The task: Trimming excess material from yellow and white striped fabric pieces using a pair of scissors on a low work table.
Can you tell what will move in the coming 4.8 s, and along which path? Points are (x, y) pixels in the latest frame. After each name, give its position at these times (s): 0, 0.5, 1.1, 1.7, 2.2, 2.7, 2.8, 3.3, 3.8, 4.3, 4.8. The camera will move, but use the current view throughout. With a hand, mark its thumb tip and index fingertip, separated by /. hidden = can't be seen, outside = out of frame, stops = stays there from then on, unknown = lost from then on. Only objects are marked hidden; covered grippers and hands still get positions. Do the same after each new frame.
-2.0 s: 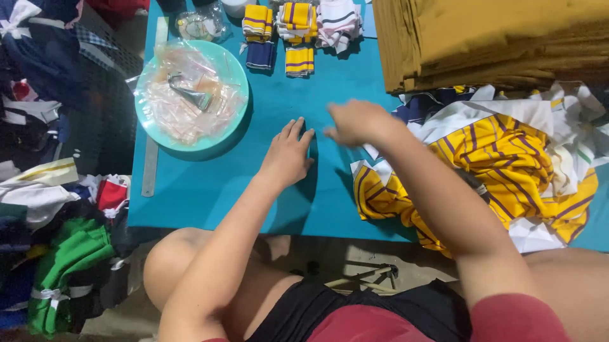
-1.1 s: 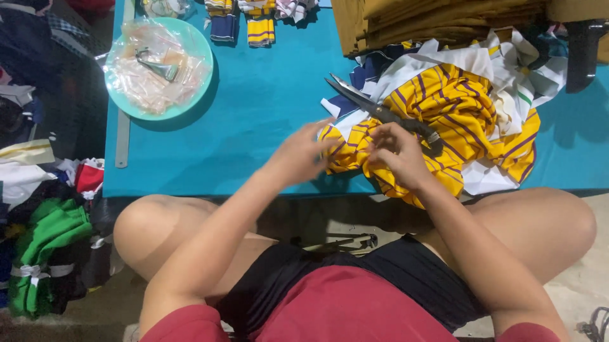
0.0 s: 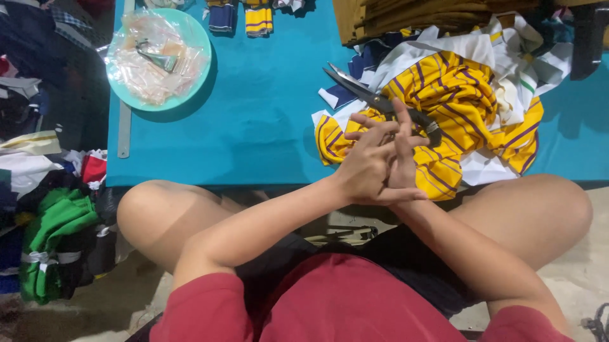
large black scissors: (383, 105) (383, 105) (383, 105) (386, 103) (391, 104) (430, 88) (446, 77) (438, 82) (463, 79) (456, 64) (452, 72)
yellow striped fabric with white edging: (433, 109) (433, 109) (433, 109) (431, 114) (429, 119) (401, 120) (395, 120) (407, 130) (417, 140) (380, 120) (365, 150)
left hand: (423, 207)/(422, 145) (414, 181)/(442, 143) (428, 131)/(422, 114) (365, 141)/(367, 125) (346, 132)/(334, 99) (317, 99)/(315, 92) (302, 91)/(296, 87) (347, 144)/(354, 133) (367, 159)/(364, 149) (317, 110)/(314, 91) (356, 136)/(358, 121)
right hand: (405, 133)/(392, 98) (434, 161)/(449, 118) (378, 136)/(380, 131) (393, 124)/(403, 103) (396, 123)/(406, 98) (446, 112)/(444, 115) (460, 105)/(464, 97) (453, 103)/(464, 94) (479, 99)/(492, 80) (479, 74)/(486, 54) (384, 150)/(373, 148)

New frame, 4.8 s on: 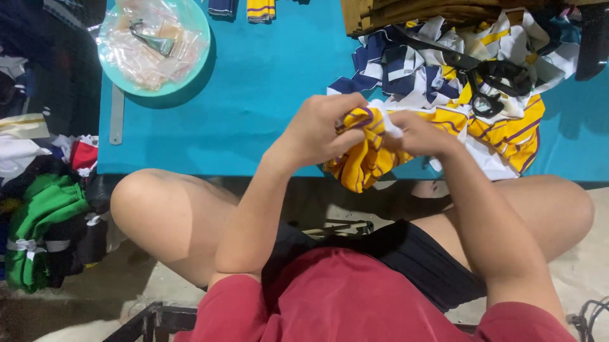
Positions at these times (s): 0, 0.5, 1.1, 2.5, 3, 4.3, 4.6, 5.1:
large black scissors: (468, 66) (468, 66) (468, 66) (468, 66) (468, 66) (505, 80) (538, 100) outside
yellow striped fabric with white edging: (371, 143) (372, 121) (382, 92) (376, 68) (380, 67) (386, 84) stops
left hand: (363, 129)/(365, 113) (275, 96)/(276, 91) (300, 66)/(290, 73) (302, 90)/(303, 84) (333, 123)/(322, 129) (343, 137)/(338, 129) (344, 135)/(338, 129) (338, 124)/(337, 122)
right hand: (387, 144)/(376, 142) (479, 96)/(476, 84) (472, 64)/(477, 63) (386, 128)/(389, 110) (374, 108)/(375, 106) (501, 103)/(511, 86) (529, 137)/(553, 117) outside

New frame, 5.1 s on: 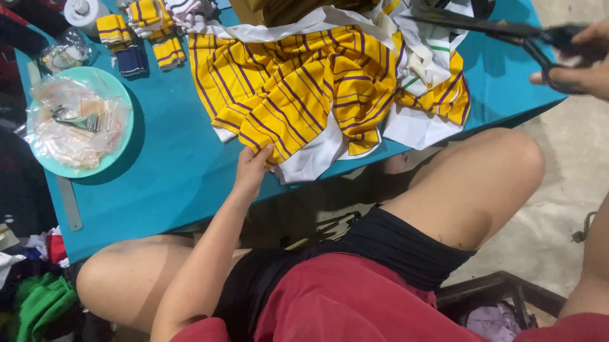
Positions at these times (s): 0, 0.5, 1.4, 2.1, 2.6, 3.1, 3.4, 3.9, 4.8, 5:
large black scissors: (528, 34) (357, 137) (298, 161) (309, 200) (307, 189) (311, 199) (314, 199) (318, 198) (308, 207) (299, 205)
left hand: (269, 143)/(269, 140) (272, 157)/(267, 160) (270, 169)/(249, 141) (260, 149)/(246, 123) (262, 153)/(270, 143) (260, 144)/(242, 120) (267, 162)/(273, 153) (250, 145)/(255, 138) (264, 155)/(245, 124) (269, 161)/(248, 122)
right hand: (543, 76)/(578, 42) (357, 173)/(379, 128) (310, 195)/(306, 169) (337, 226)/(317, 209) (331, 225)/(317, 201) (340, 236)/(320, 212) (339, 234)/(321, 210) (343, 232)/(324, 210) (335, 233)/(317, 216) (322, 237)/(307, 214)

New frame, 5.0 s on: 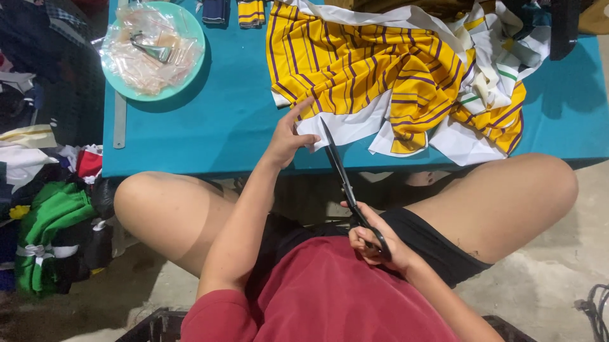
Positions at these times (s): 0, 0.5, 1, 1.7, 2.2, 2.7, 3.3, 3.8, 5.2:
left hand: (320, 140)/(311, 97) (323, 146)/(313, 97) (324, 136)/(317, 99) (331, 147)/(320, 99) (333, 151)/(321, 98) (325, 135)/(320, 99) (332, 148)/(320, 98) (327, 134)/(319, 96) (325, 132)/(319, 97)
right hand: (358, 226)/(344, 201) (338, 223)/(333, 201) (338, 222)/(333, 202) (337, 221)/(333, 198) stops

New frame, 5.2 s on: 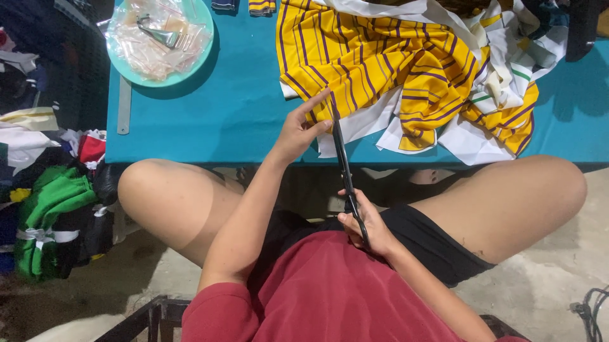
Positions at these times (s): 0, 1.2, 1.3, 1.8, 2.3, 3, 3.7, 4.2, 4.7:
left hand: (332, 128)/(328, 91) (328, 120)/(327, 92) (327, 120)/(327, 91) (337, 141)/(328, 88) (339, 141)/(327, 89) (331, 123)/(324, 86) (340, 140)/(330, 90) (337, 130)/(331, 91) (335, 140)/(328, 89)

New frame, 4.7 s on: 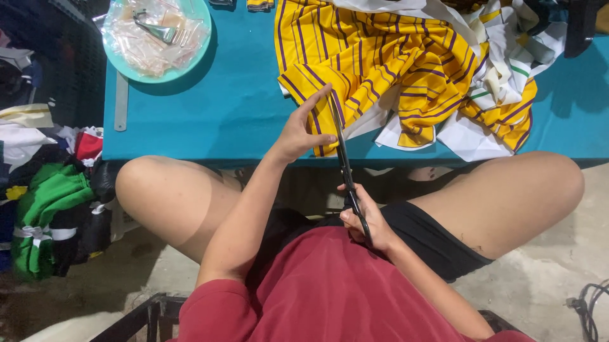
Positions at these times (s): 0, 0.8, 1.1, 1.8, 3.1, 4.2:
large black scissors: (347, 172) (364, 193) (414, 154) (388, 68) (394, 70) (372, 170)
left hand: (335, 139)/(328, 88) (293, 92)/(301, 80) (296, 117)/(313, 105) (301, 114)/(311, 99) (303, 112)/(325, 109) (316, 101)/(323, 74)
right hand: (342, 212)/(339, 188) (362, 230)/(362, 197) (399, 204)/(420, 167) (384, 105)/(399, 78) (394, 110)/(411, 83) (390, 207)/(369, 175)

